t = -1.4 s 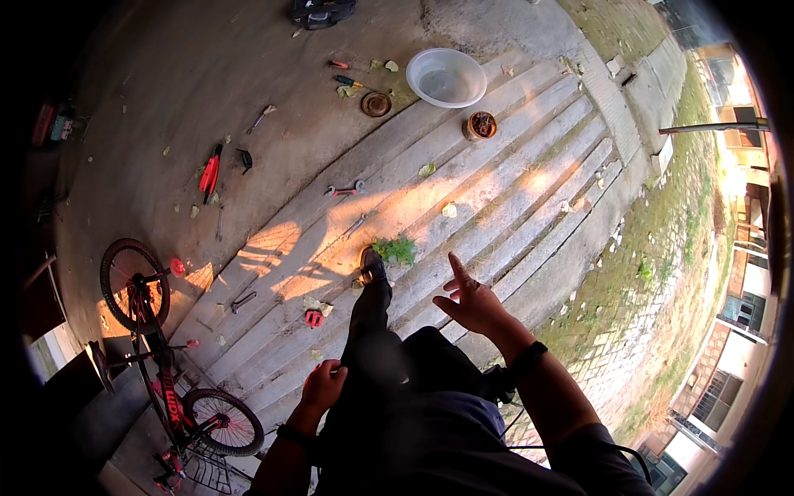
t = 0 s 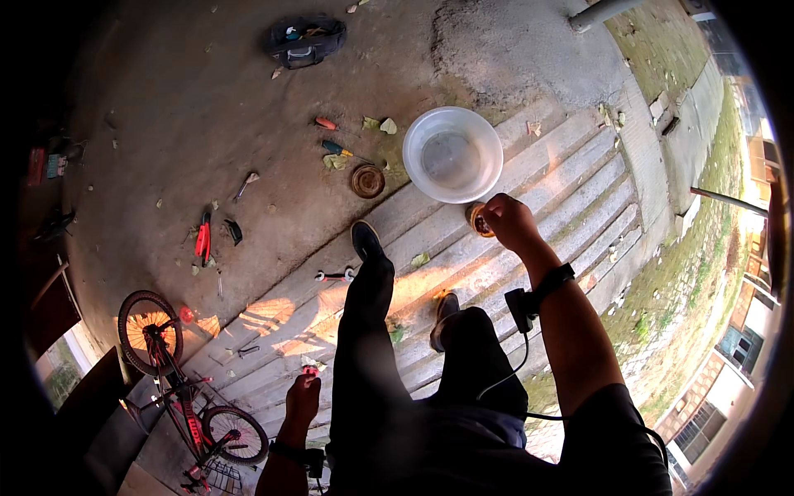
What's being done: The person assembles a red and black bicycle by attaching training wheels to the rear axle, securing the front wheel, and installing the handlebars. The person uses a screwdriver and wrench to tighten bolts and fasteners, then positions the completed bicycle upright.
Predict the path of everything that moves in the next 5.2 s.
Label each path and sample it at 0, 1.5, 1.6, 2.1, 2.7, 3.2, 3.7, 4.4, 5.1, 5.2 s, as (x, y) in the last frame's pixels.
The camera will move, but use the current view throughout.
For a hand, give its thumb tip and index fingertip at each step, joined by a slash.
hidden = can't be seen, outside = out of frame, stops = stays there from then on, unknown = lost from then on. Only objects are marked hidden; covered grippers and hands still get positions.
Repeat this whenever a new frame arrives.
screwdriver with dark blue and yellow handle: (341, 151) (341, 151) (346, 155) (342, 174) (331, 206) (342, 230) (333, 206) stops
left hand: (317, 381)/(313, 378) (329, 157)/(333, 147) (326, 158)/(332, 147) (323, 173)/(326, 164) (321, 213)/(311, 213) (324, 241)/(317, 251) (299, 348)/(321, 337) outside/(305, 495) (287, 491)/(288, 492) (269, 470)/(269, 470)
right hand: (483, 211)/(488, 209) (447, 139)/(451, 140) (449, 139)/(453, 140) (454, 144)/(458, 144) (456, 138)/(456, 139) (432, 159)/(433, 159) (298, 332)/(289, 329) outside (240, 455)/(236, 448) (213, 397)/(216, 388)

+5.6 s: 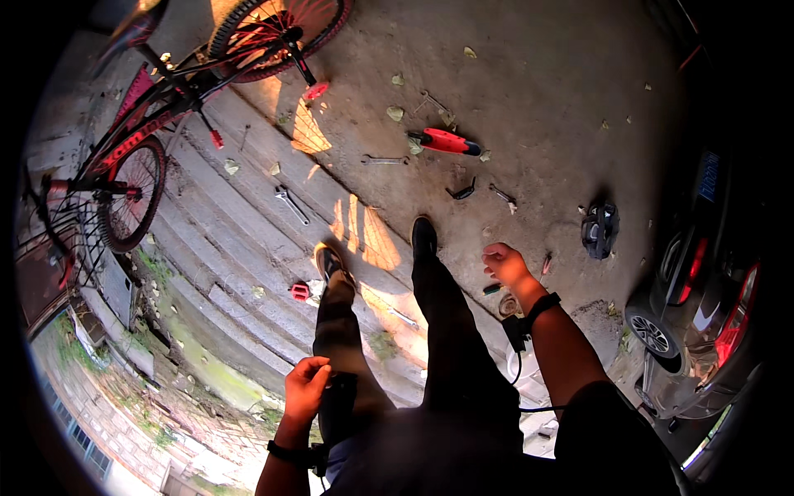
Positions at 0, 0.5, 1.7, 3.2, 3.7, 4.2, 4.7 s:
black folding bicycle multi-tool: (462, 192) (462, 192) (245, 260) (90, 283) (95, 298) (84, 272) (84, 271)
left hand: (325, 366)/(324, 360) (281, 286)/(284, 283) (161, 410)/(142, 384) (46, 335)/(41, 330) (47, 337)/(45, 332) (36, 301)/(33, 296) (34, 297)/(32, 290)
right hand: (484, 255)/(481, 254) (466, 194)/(475, 201) (118, 348)/(110, 265) (43, 339)/(38, 312) (43, 343)/(42, 313) (33, 306)/(35, 279) unknown

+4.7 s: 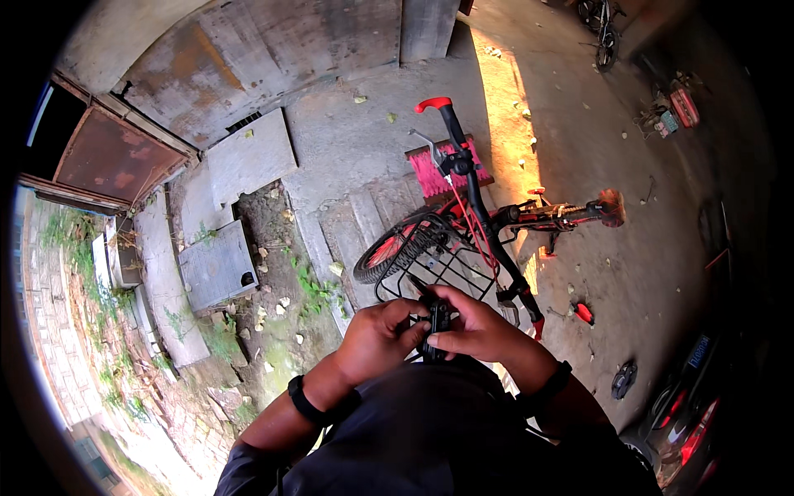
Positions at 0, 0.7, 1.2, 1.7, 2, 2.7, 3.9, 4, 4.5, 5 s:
black folding bicycle multi-tool: (437, 320) (420, 312) (428, 313) (439, 302) (425, 308) (408, 317) (479, 271) (471, 267) (427, 248) (425, 247)
left hand: (425, 330)/(422, 318) (395, 330)/(391, 328) (415, 317)/(414, 306) (390, 332)/(383, 327) (377, 331)/(377, 304) (397, 366)/(396, 309) (437, 289)/(437, 288) (429, 279)/(431, 280) (368, 259)/(389, 247) (379, 252)/(395, 245)
right hand: (432, 340)/(426, 292) (419, 325)/(418, 276) (423, 329)/(421, 277) (439, 316)/(438, 266) (432, 319)/(428, 267) (421, 327)/(421, 273) (477, 284)/(501, 244) (470, 281)/(498, 242) (426, 259)/(463, 235) (405, 273)/(435, 242)

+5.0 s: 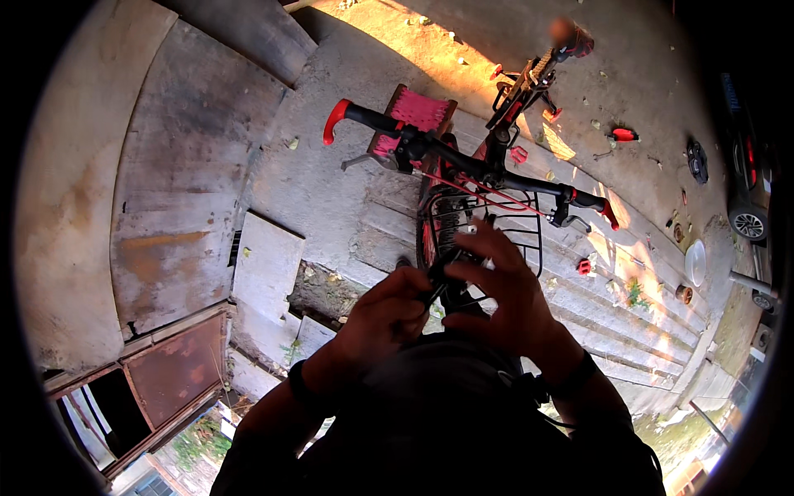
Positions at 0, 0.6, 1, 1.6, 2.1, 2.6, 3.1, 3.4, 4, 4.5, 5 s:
black folding bicycle multi-tool: (452, 268) (432, 260) (393, 284) (384, 255) (313, 216) (322, 229) (336, 209) (362, 209) (410, 171) (409, 160) (404, 150)
left hand: (418, 309)/(426, 289) (387, 273)/(402, 272) (362, 295)/(385, 289) (361, 268)/(361, 272) (309, 191)/(299, 205) (326, 183)/(314, 200) (344, 162)/(329, 179) (346, 155)/(331, 175) (319, 121)/(312, 140) stops
right hand: (455, 306)/(457, 260) (412, 285)/(424, 269) (383, 283)/(396, 273) (392, 256)/(397, 247) (280, 217)/(319, 196) (291, 250)/(326, 207) (323, 241)/(369, 198) (332, 211)/(383, 197) (397, 183)/(424, 155) (399, 176)/(422, 142) (405, 167)/(416, 133)

